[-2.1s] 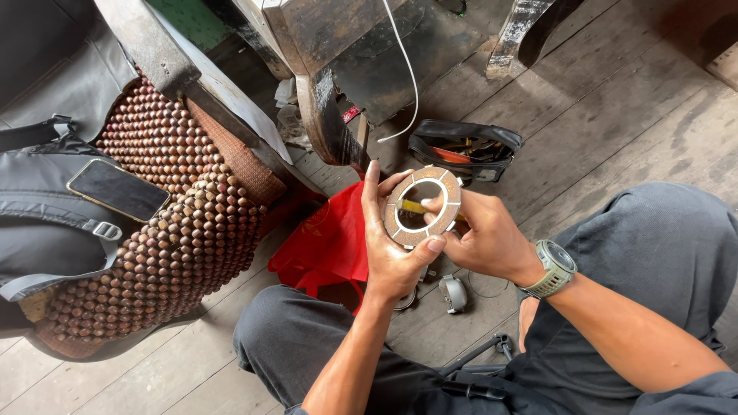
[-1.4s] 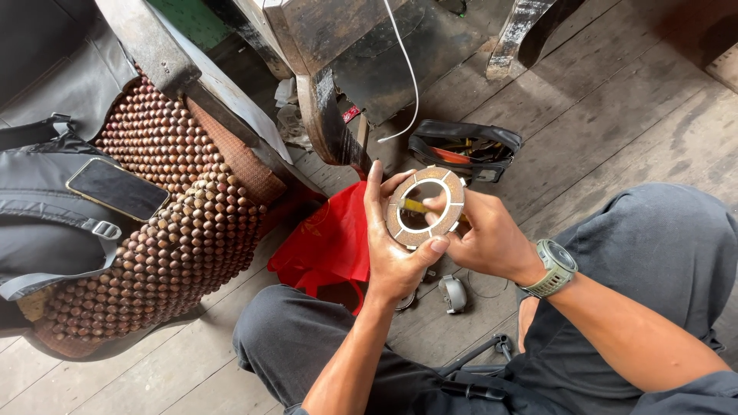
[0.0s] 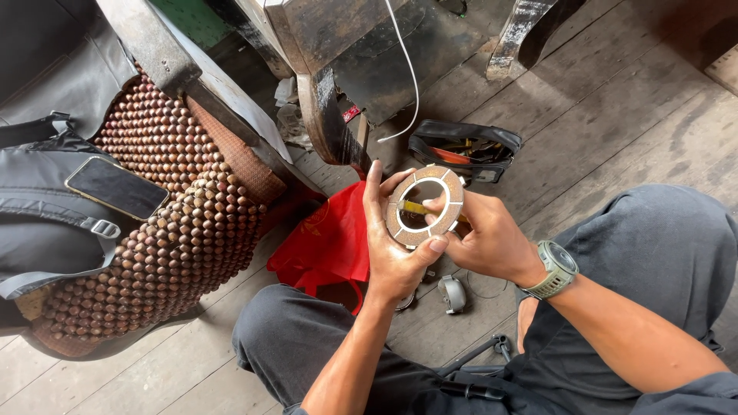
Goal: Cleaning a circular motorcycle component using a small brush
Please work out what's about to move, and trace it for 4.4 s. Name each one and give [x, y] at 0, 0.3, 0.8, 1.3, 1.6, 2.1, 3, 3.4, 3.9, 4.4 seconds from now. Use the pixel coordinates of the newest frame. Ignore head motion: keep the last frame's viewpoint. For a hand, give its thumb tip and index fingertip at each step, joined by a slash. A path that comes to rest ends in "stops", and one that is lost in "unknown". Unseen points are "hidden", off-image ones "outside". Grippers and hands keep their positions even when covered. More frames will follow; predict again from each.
left hand: [448, 244]/[373, 161] [447, 243]/[373, 161] [448, 245]/[373, 161] [447, 238]/[380, 160] [450, 239]/[388, 161] [459, 249]/[392, 162] [454, 245]/[386, 162] [456, 246]/[386, 163] [463, 257]/[401, 169] [469, 255]/[402, 180]
right hand: [431, 222]/[440, 212] [433, 224]/[439, 211] [435, 220]/[435, 205] [435, 220]/[436, 205] [436, 220]/[438, 205] [438, 208]/[445, 204] [422, 216]/[443, 200] [423, 237]/[441, 197] [429, 216]/[442, 204] [429, 215]/[434, 207]

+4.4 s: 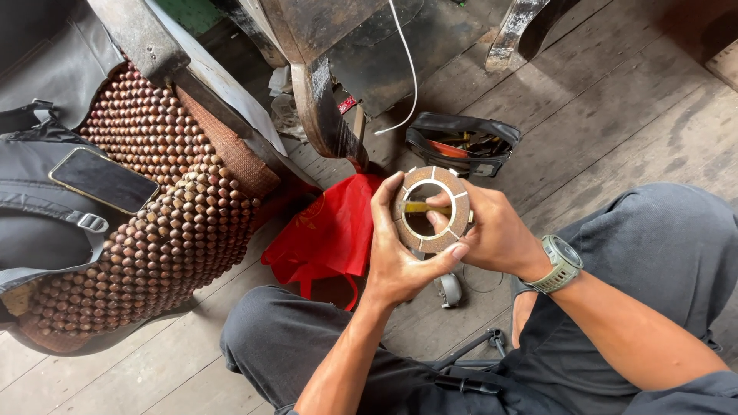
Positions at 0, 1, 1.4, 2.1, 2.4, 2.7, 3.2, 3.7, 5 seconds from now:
small yellow-handled brush: [470, 211] [464, 211] [465, 209] [466, 214] [467, 202] [461, 195] [463, 203] stops
left hand: [468, 255]/[400, 176] [461, 244]/[389, 175] [461, 247]/[389, 176] [463, 259]/[403, 172] [468, 264]/[405, 173] [461, 261]/[394, 169] [464, 266]/[399, 173] [467, 269]/[404, 172] [450, 274]/[409, 171]
right hand: [427, 213]/[433, 205] [421, 221]/[434, 209] [426, 213]/[442, 199] [422, 235]/[438, 215] [429, 211]/[448, 209] [439, 211]/[449, 210] [431, 218]/[441, 212] [435, 215]/[455, 216] [443, 212]/[451, 217]

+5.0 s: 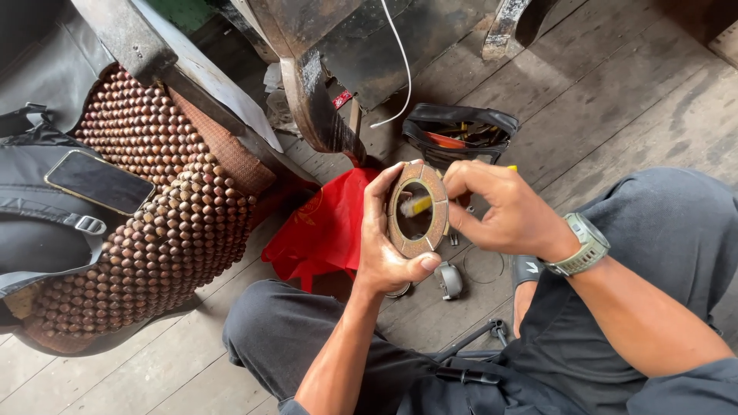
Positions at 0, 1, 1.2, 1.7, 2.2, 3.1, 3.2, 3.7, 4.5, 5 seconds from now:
brown ring-shaped clutch plate: [417, 209] [419, 213] [419, 212] [422, 213] [428, 206] [431, 207] [431, 208] [429, 208] [432, 209] [435, 210]
small yellow-handled brush: [459, 189] [460, 191] [457, 204] [461, 215] [467, 211] [469, 211] [472, 199] [464, 213] [468, 208] [472, 206]
left hand: [442, 266]/[400, 162] [440, 275]/[406, 165] [439, 273]/[408, 163] [438, 271]/[408, 167] [446, 262]/[387, 152] stops
right hand: [436, 203]/[444, 208] [435, 204]/[444, 210] [424, 214]/[446, 216] [435, 220]/[452, 226] [443, 212]/[460, 217] [448, 207]/[462, 220] [451, 195]/[465, 205] [443, 212]/[461, 222] [448, 211]/[446, 210] [444, 208]/[449, 203]

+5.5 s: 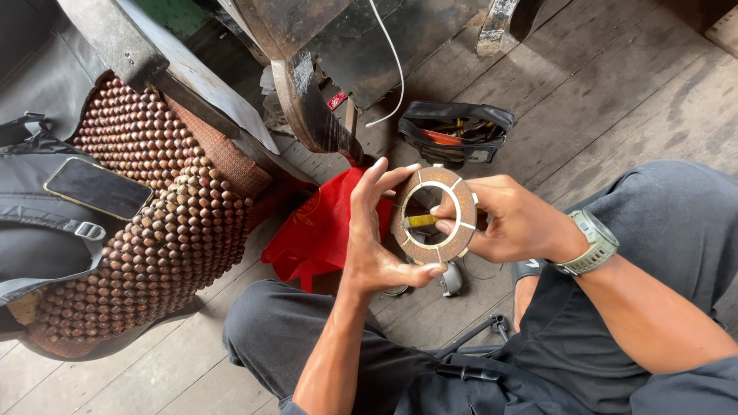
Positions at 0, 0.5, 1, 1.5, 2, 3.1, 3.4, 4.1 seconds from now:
brown ring-shaped clutch plate: [434, 216] [433, 213] [412, 195] [409, 190] [406, 189] [390, 186] [387, 184] [407, 199]
small yellow-handled brush: [466, 214] [465, 212] [496, 139] [484, 148] [478, 169] [441, 184] [448, 179] [458, 173]
left hand: [450, 276]/[376, 154] [447, 267]/[375, 156] [436, 243]/[357, 159] [435, 235]/[354, 154] [433, 227]/[351, 152] [343, 213]/[337, 160] [345, 193]/[360, 146] [364, 197]/[397, 151]
right hand: [439, 216]/[439, 223] [440, 213]/[439, 217] [492, 147]/[499, 139] [478, 154]/[481, 148] [468, 170]/[469, 161] [429, 188]/[425, 181] [429, 180]/[431, 171] [430, 171]/[426, 169]

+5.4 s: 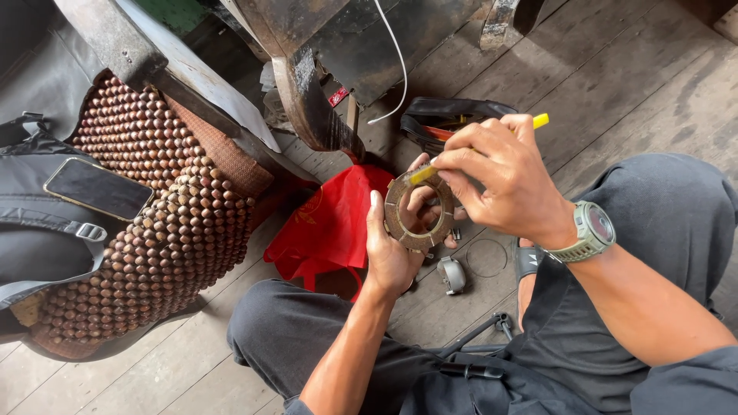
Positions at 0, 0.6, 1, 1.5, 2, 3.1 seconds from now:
small yellow-handled brush: [474, 150] [466, 159] [472, 153] [463, 168] [464, 166] [460, 180]
left hand: [369, 191]/[420, 156] [375, 189]/[425, 159] [369, 188]/[442, 169] [376, 188]/[428, 158] [376, 190]/[423, 159] [378, 185]/[421, 155]
right hand: [438, 167]/[436, 168] [429, 174]/[427, 176] [436, 168]/[434, 170] [424, 185]/[422, 186] [426, 178]/[427, 181] [424, 184]/[423, 186]

